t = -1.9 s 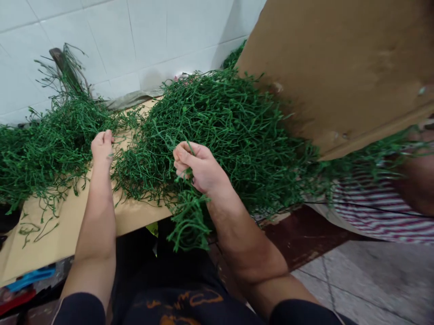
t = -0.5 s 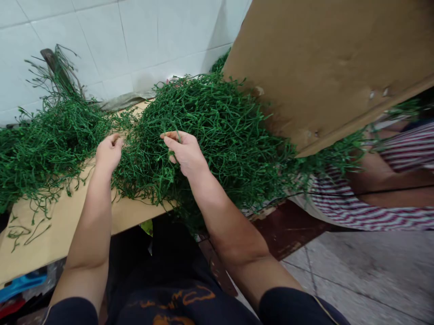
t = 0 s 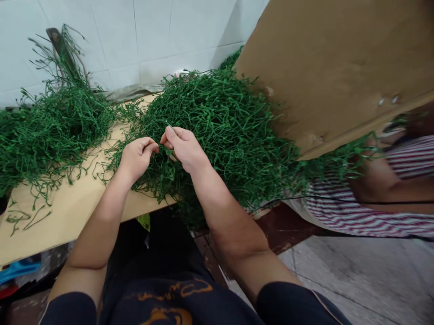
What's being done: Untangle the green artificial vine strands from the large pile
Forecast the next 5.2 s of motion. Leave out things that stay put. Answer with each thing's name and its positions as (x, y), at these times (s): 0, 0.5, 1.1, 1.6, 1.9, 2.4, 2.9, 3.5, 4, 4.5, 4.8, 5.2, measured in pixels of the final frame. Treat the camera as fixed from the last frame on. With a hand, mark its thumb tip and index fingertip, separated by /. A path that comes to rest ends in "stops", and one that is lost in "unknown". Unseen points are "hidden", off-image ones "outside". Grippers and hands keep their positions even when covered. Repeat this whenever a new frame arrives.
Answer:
small bunch of green artificial vines: (168, 155) (187, 161) (161, 137) (153, 145) (153, 142) (153, 100) hidden hidden hidden hidden hidden hidden
tangled sprig of green artificial vines: hidden hidden hidden hidden hidden hidden (135, 158) (129, 148) (140, 154) (160, 185) (160, 157) (154, 154)
left hand: (155, 144)/(157, 154) (103, 119)/(107, 126) (156, 149)/(152, 154) (152, 150)/(149, 150) (145, 145)/(144, 152) (141, 150)/(138, 167) (125, 152)/(124, 173) (124, 137)/(123, 153) (117, 137)/(119, 148) unknown
right hand: (161, 121)/(164, 142) (197, 106)/(189, 131) (185, 105)/(179, 129) (148, 137)/(155, 144) (152, 131)/(154, 142) (150, 114)/(150, 126) (171, 96)/(171, 108) (129, 148)/(132, 144) (136, 149)/(149, 166) (152, 163)/(163, 181) (155, 151)/(153, 166) (147, 156)/(151, 164)

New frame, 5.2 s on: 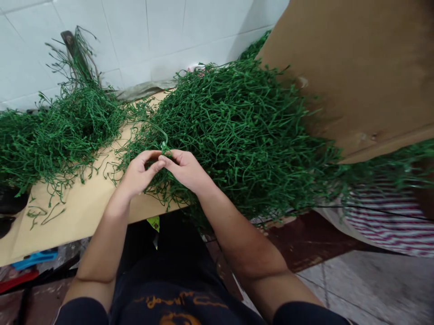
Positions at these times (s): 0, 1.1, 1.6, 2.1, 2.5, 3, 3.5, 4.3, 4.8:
tangled sprig of green artificial vines: (164, 155) (159, 154) (161, 154) (163, 154) (169, 158) (162, 178) (164, 150) (162, 142) (158, 142)
left hand: (161, 158)/(161, 154) (149, 160)/(150, 168) (160, 157)/(157, 163) (150, 147)/(153, 153) (154, 150)/(156, 156) (123, 133)/(125, 141) (159, 142)/(159, 152) (136, 138)/(133, 136) (155, 152)/(152, 167)
right hand: (156, 158)/(160, 165) (153, 148)/(163, 161) (149, 152)/(163, 166) (152, 150)/(169, 166) (160, 153)/(173, 167) (151, 174)/(173, 184) (156, 149)/(167, 162) (159, 144)/(161, 154) (155, 140)/(158, 149)

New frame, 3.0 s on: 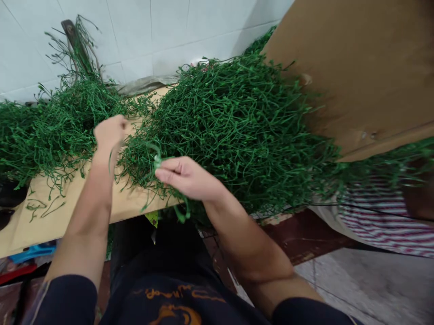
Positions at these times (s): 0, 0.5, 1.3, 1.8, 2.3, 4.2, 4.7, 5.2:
tangled sprig of green artificial vines: (163, 173) (165, 146) (163, 138) (159, 138) (166, 129) hidden hidden hidden
thin green artificial vine strand: hidden hidden hidden hidden hidden (183, 192) (149, 142) (185, 175)
left hand: (123, 129)/(125, 137) (160, 138)/(159, 148) (136, 134)/(133, 132) (156, 148)/(152, 163) (142, 146)/(138, 138) (163, 177)/(158, 192) (150, 138)/(151, 142) (174, 169)/(164, 184)
right hand: (152, 168)/(173, 179) (157, 144)/(168, 158) (159, 140)/(162, 150) (155, 136)/(159, 145) (159, 111)/(163, 122) unknown

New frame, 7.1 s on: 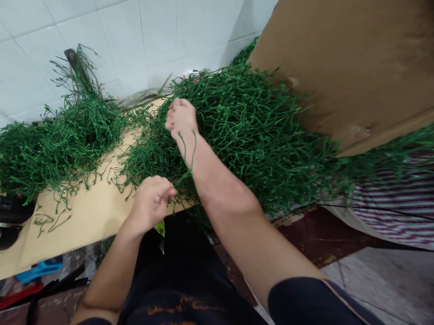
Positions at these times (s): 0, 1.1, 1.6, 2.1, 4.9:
thin green artificial vine strand: (188, 168) (91, 188) hidden hidden hidden
left hand: (167, 180)/(163, 195) (66, 192)/(88, 181) (75, 270)/(77, 270) (25, 234)/outside unknown

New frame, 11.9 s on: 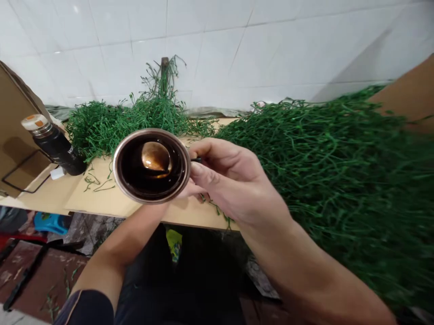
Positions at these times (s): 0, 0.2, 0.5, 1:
dark metal cup with handle: (152, 166) (164, 164) (164, 170) (167, 178)
right hand: (188, 167)/(187, 167) (197, 169)/(196, 165) (193, 173)/(193, 172) (193, 178)/(193, 174)

